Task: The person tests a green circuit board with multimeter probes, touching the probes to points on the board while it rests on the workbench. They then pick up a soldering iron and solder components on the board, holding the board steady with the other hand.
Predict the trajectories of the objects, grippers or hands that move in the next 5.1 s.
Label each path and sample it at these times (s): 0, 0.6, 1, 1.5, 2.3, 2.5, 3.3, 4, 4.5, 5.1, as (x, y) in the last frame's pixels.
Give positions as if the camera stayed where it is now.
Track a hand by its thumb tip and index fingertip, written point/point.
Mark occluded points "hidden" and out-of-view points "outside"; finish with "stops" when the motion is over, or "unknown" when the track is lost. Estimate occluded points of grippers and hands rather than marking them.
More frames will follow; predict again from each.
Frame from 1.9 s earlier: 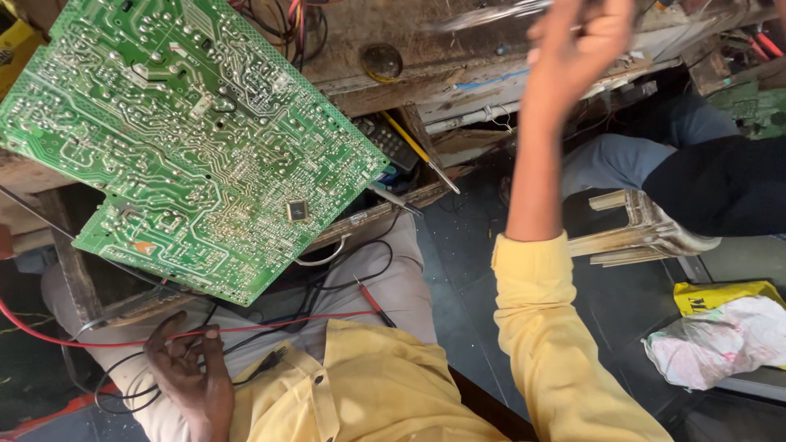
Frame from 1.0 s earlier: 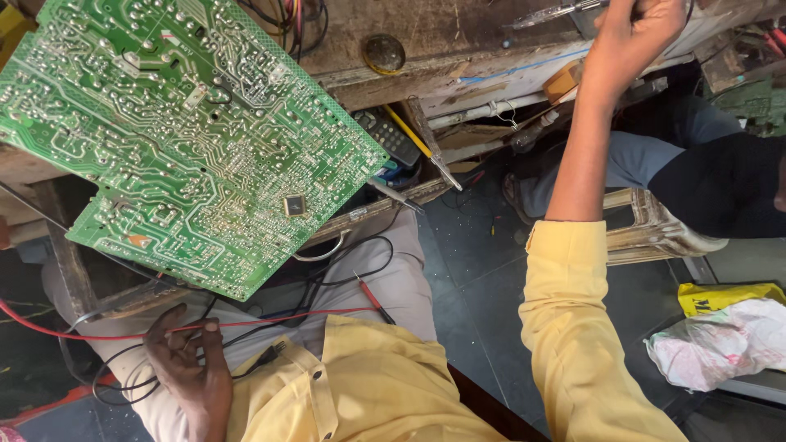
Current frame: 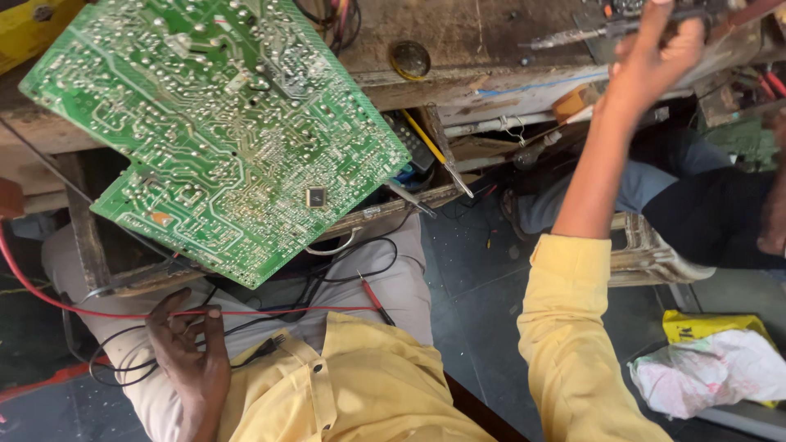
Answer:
black-handled soldering iron: (620, 27) outside outside outside outside outside outside outside outside outside
left hand: (215, 314)/(179, 298) (205, 313)/(171, 294) (189, 316)/(157, 297) (180, 316)/(149, 297) stops
right hand: outside/(655, 20) outside outside outside outside outside outside outside outside outside

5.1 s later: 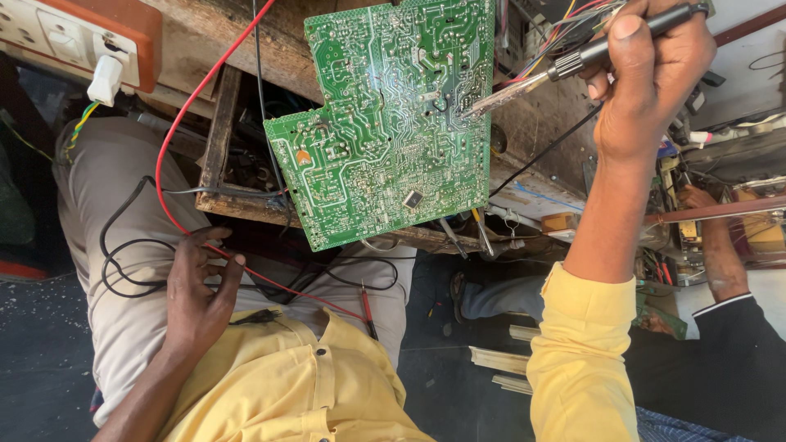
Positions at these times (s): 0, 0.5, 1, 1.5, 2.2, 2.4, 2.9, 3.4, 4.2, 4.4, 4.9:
black-handled soldering iron: (567, 65) (572, 64) (597, 86) (558, 204) (520, 210) (516, 202) stops
right hand: (632, 22)/(618, 46) (637, 21)/(623, 48) (671, 58)/(651, 75) (619, 229)/(609, 224) (547, 236)/(546, 230) (539, 229)/(542, 220) (533, 221)/(533, 208) (533, 221)/(534, 209) (532, 221)/(533, 209) (534, 223)/(531, 210) (537, 227)/(538, 214)

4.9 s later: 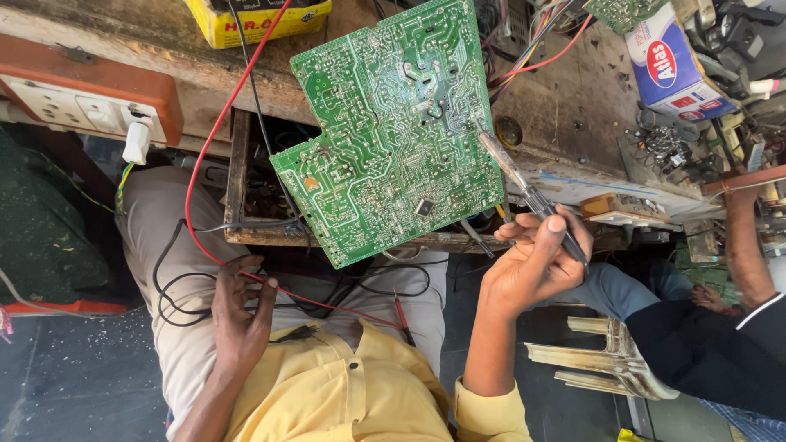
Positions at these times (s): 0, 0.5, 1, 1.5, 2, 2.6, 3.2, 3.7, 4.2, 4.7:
black-handled soldering iron: (532, 195) (526, 195) (522, 195) (528, 192) (525, 195) (522, 194) (525, 196) (557, 184) (578, 119) (555, 63)
right hand: (556, 225)/(557, 210) (554, 225)/(552, 211) (551, 222)/(552, 207) (557, 216)/(557, 203) (558, 220)/(555, 207) (551, 219)/(551, 206) (550, 223)/(550, 210) (601, 206)/(592, 189) (653, 103)/(636, 110) (611, 14)/(607, 35)

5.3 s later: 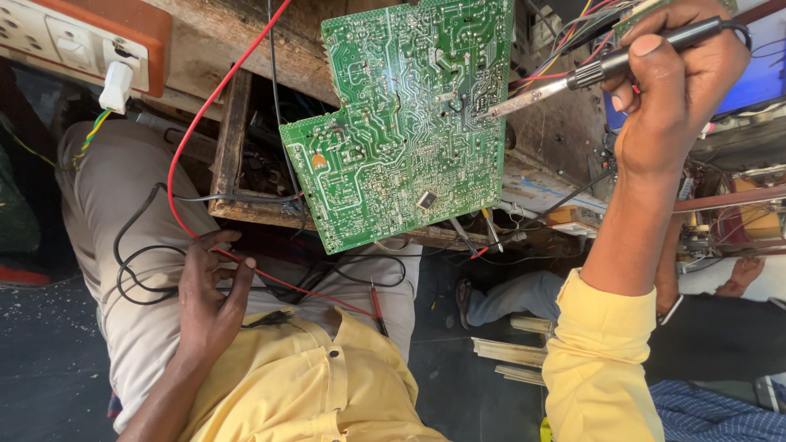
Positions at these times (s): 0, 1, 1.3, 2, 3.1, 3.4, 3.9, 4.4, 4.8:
black-handled soldering iron: (587, 76) (583, 77) (575, 78) (575, 73) (571, 74) (578, 73) (573, 75) (578, 75) (613, 99)
right hand: (648, 38)/(632, 55) (643, 43)/(626, 50) (631, 51)/(618, 52) (627, 52)/(626, 47) (624, 56)/(632, 40) (635, 53)/(635, 49) (629, 56)/(636, 48) (641, 52)/(653, 40) (682, 86)/(679, 79)

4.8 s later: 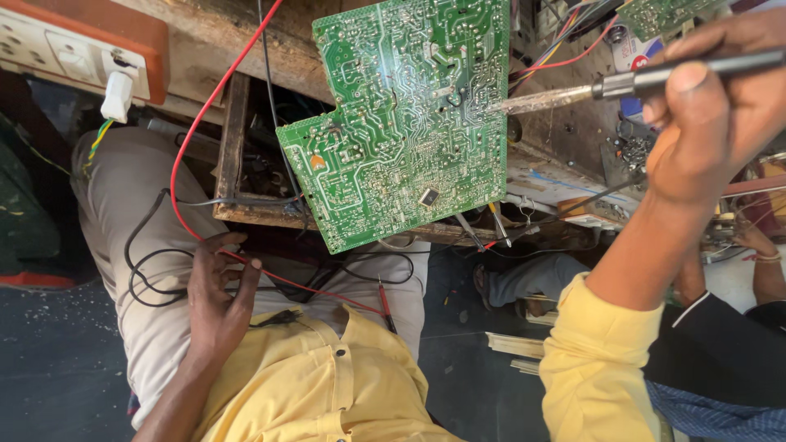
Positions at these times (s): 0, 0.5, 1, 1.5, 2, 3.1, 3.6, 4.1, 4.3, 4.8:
black-handled soldering iron: (620, 86) (577, 200) (538, 205) (523, 203) (520, 202) (523, 203) (637, 164) (596, 46) (575, 40) (571, 43)
right hand: (693, 69)/(691, 62) (630, 225)/(622, 219) (572, 234)/(550, 223) (558, 228)/(543, 220) (554, 226)/(540, 217) (558, 234)/(543, 224) (732, 177)/(694, 161) outside/(652, 22) outside/(620, 16) outside/(612, 16)

